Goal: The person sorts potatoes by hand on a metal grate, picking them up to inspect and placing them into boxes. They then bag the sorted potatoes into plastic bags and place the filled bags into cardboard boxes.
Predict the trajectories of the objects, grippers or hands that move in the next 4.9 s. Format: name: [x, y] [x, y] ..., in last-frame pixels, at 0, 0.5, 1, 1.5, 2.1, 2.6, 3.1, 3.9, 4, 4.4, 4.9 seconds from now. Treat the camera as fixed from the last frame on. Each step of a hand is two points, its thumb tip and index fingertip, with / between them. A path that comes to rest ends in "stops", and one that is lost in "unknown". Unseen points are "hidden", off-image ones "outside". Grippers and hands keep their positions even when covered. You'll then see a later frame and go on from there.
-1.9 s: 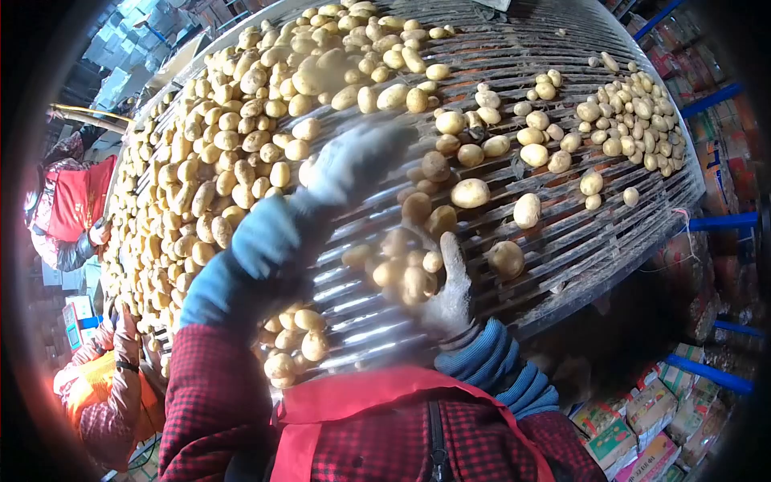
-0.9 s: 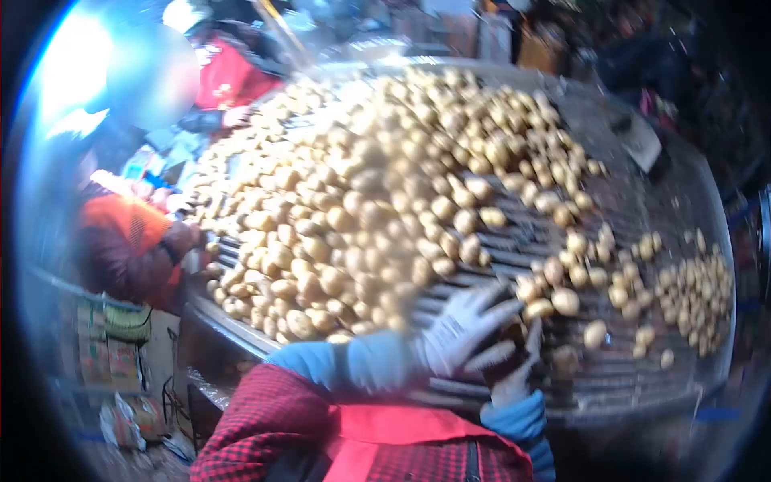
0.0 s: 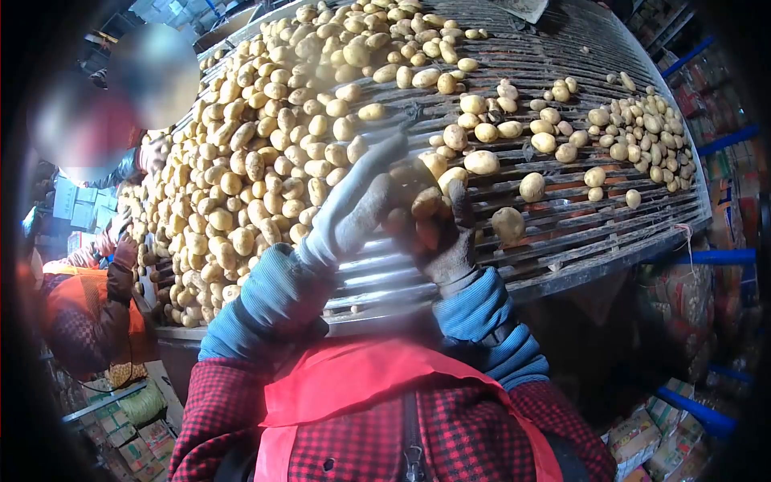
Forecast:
handful of small potatoes: [422, 211] [442, 215] [520, 211] [519, 207] [515, 204] stops
left hand: [385, 183]/[395, 146] [380, 153]/[384, 123] [386, 148]/[395, 134] [446, 124]/[443, 115] [452, 150]/[450, 143] [448, 151]/[445, 137] [423, 162]/[429, 150] [424, 163]/[434, 157] [431, 156]/[439, 147] [394, 223]/[417, 208] [401, 215]/[406, 211]
right hand: [467, 180]/[404, 179] [498, 186]/[439, 175] [566, 204]/[527, 173] [563, 200]/[521, 172] [566, 200]/[532, 167] [558, 198]/[527, 170] [560, 194]/[524, 166] [556, 198]/[515, 178] [557, 197]/[516, 176] [548, 201]/[519, 183] [557, 195]/[523, 172]

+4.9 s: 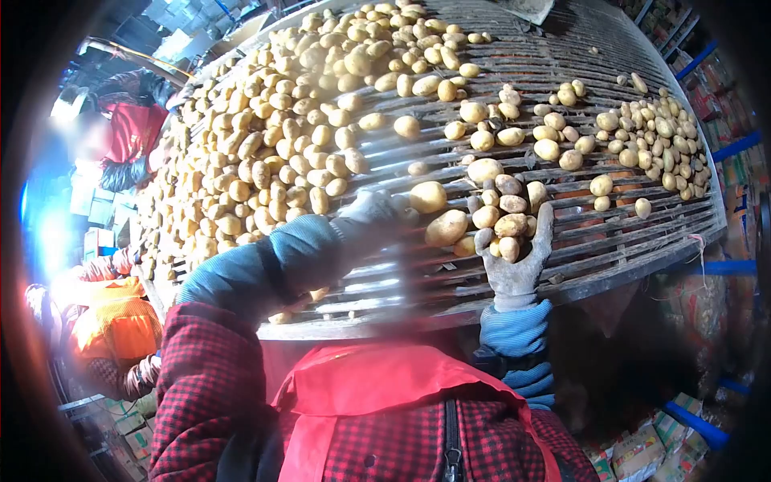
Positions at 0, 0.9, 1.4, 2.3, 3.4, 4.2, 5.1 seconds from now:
handful of small potatoes: [502, 217] [499, 217] [505, 217] [333, 283] hidden hidden hidden
small potato: hidden hidden hidden [264, 316] [264, 460] hidden hidden
left hand: [398, 224]/[403, 220] [429, 172]/[435, 163] [422, 164]/[427, 154] [267, 312]/[259, 283] [258, 463]/[260, 457] [224, 439]/[229, 439] [263, 317]/[223, 304]
right hand: [551, 207]/[516, 183] [543, 213]/[520, 185] [531, 207]/[523, 191] [335, 236]/[303, 263] [171, 410]/[178, 413] [198, 376]/[211, 369] [315, 303]/[313, 274]

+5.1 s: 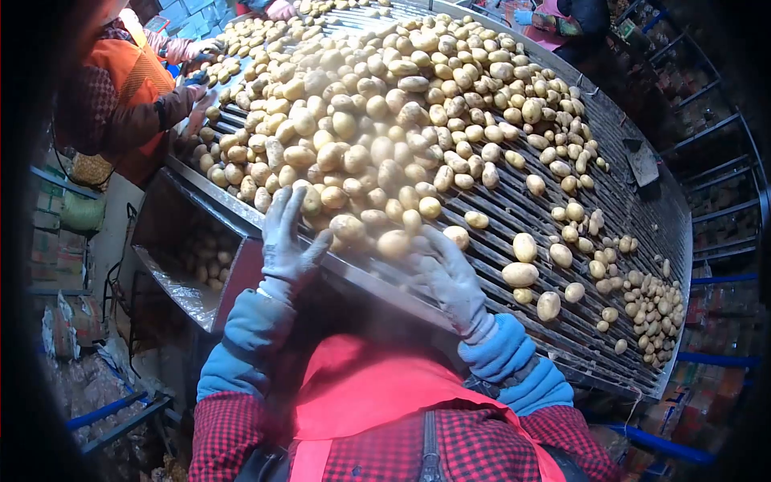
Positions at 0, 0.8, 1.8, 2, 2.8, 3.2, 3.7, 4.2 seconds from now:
left hand: [327, 233]/[300, 188] [355, 181]/[344, 137] [357, 124]/[353, 89] [345, 118]/[351, 82] [354, 105]/[353, 74] [338, 95]/[357, 73] [353, 99]/[358, 71] [351, 103]/[353, 70]
right hand: [422, 261]/[422, 234] [390, 201]/[398, 153] [379, 65]/[400, 39] [375, 60]/[397, 35] [406, 40]/[413, 25] [412, 24]/[412, 20] [412, 35]/[413, 29] [422, 35]/[412, 36]

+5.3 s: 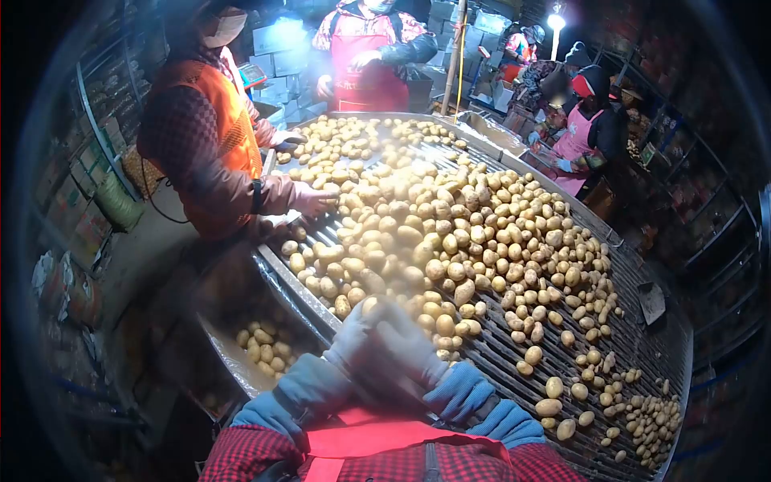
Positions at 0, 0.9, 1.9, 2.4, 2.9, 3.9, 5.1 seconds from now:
large oval potato: [373, 311] [208, 402] hidden hidden hidden hidden hidden
round yellow potato: hidden hidden hidden hidden [460, 268] [447, 303] hidden
left hand: [378, 306]/[385, 300] [183, 401]/[193, 388] [219, 323]/[210, 307] [438, 379]/[473, 368] [477, 301]/[470, 278] [440, 286]/[451, 288] [199, 331]/[191, 326]
right hand: [380, 324]/[381, 298] [313, 353]/[304, 345] [376, 354]/[368, 345] [506, 378]/[497, 369] stops

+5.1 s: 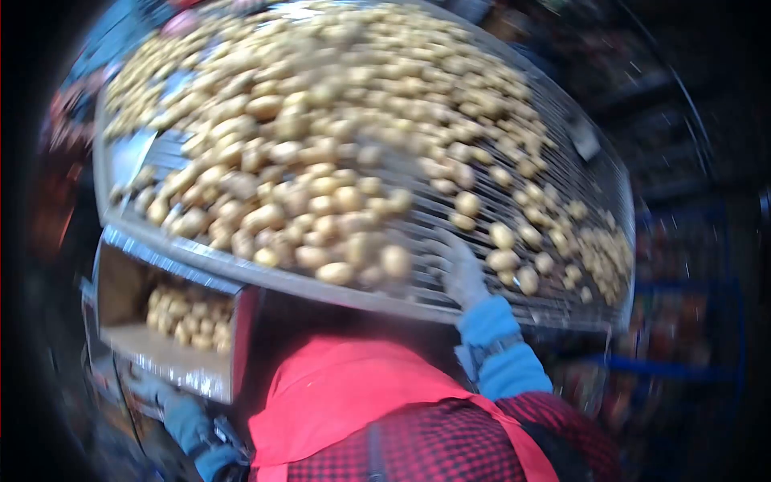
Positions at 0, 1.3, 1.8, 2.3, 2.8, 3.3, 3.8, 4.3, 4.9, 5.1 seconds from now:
small heap of potatoes: [605, 258] [605, 258] [605, 258] [600, 261] [587, 259] [586, 262] [572, 236] [635, 257] [613, 248] [611, 247]
left hand: [129, 360]/[122, 360] [448, 288]/[465, 264] [455, 289]/[475, 266] [515, 297]/[511, 280] [514, 298]/[500, 290] [531, 301]/[520, 291] [541, 309]/[544, 293] [541, 305]/[532, 294] [526, 302]/[517, 287] [519, 309]/[515, 289]
right hand: [450, 239]/[436, 231] [522, 229]/[518, 219] [603, 276]/[606, 268] [636, 287]/[636, 287] [630, 281]/[626, 278] [624, 275]/[616, 267] [592, 224]/[585, 215] [619, 234]/[621, 224] [628, 266]/[628, 263] [630, 265]/[631, 262]

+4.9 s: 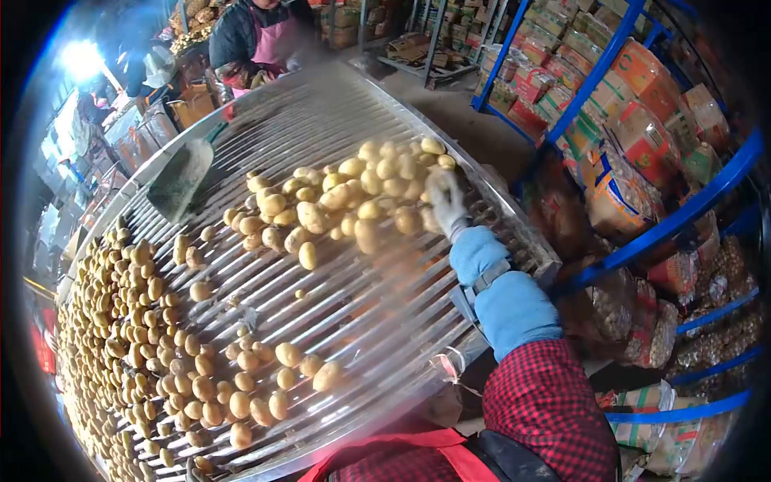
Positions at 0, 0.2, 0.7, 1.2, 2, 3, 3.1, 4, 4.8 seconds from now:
small heap of potatoes: [355, 199] [358, 199] [332, 208] [336, 217] [329, 223] [228, 336] [228, 336] [187, 359] hidden
left hand: [207, 463]/[186, 455] [216, 468]/[188, 457] [215, 471]/[192, 461] [195, 471]/[194, 465] [197, 475]/[194, 468] [196, 481]/[191, 468] [196, 479]/[187, 467] [203, 479]/[191, 466] [211, 472]/[185, 455]
right hand: [426, 179]/[432, 168] [434, 168]/[440, 156] [360, 201]/[362, 180] [405, 144]/[410, 131] [348, 160]/[348, 152] [222, 230]/[216, 210] [313, 212]/[309, 187] [146, 312]/[157, 282] [298, 303]/[290, 263]

